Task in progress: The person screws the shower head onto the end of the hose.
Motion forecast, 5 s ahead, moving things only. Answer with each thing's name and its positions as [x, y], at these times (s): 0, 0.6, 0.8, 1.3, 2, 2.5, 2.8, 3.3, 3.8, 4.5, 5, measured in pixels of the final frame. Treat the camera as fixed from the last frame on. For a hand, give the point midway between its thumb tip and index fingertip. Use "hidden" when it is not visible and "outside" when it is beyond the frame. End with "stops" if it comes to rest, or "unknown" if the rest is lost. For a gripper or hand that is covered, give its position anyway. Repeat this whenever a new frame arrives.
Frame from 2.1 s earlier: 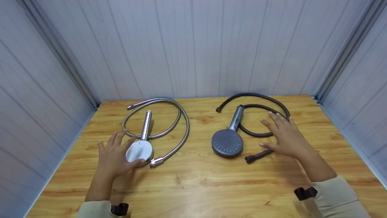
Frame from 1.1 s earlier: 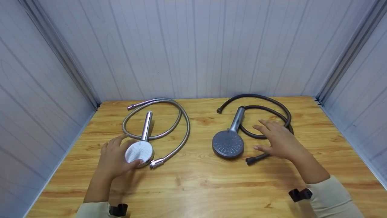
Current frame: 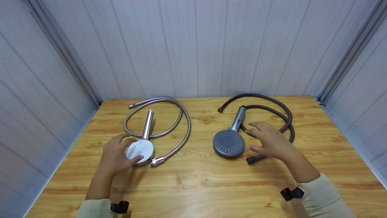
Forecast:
left hand: [137, 149] [137, 149] [136, 149] [135, 149] [135, 148] [134, 146] [135, 145] [137, 142] [137, 140] [138, 134] [141, 134]
right hand: [245, 139] [238, 143] [233, 144] [227, 142] [218, 143] [212, 144] [207, 145] [200, 149] [193, 151] [184, 151] [180, 153]

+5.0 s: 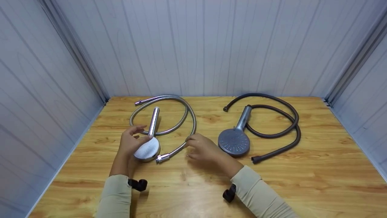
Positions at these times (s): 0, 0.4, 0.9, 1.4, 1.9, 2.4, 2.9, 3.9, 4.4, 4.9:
chrome shower head with white face: [151, 133] [151, 133] [151, 133] [153, 134] [154, 138] [154, 142] [152, 144] stops
left hand: [147, 130] [149, 130] [151, 131] [154, 136] [155, 139] stops
right hand: [185, 150] [181, 151] [178, 152] [178, 153] [179, 153] [180, 152] [173, 157] [174, 160] [176, 157] [176, 158]

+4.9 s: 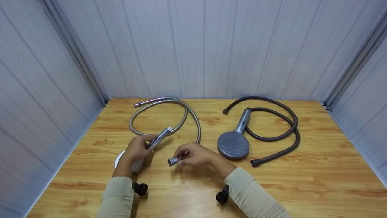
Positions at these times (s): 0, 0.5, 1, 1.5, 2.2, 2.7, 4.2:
left hand: [153, 142] [152, 142] [153, 142] [154, 143] [156, 143] [159, 144] [159, 147]
right hand: [175, 160] [177, 153] [182, 146] [186, 141] [189, 137] [188, 136] [183, 137]

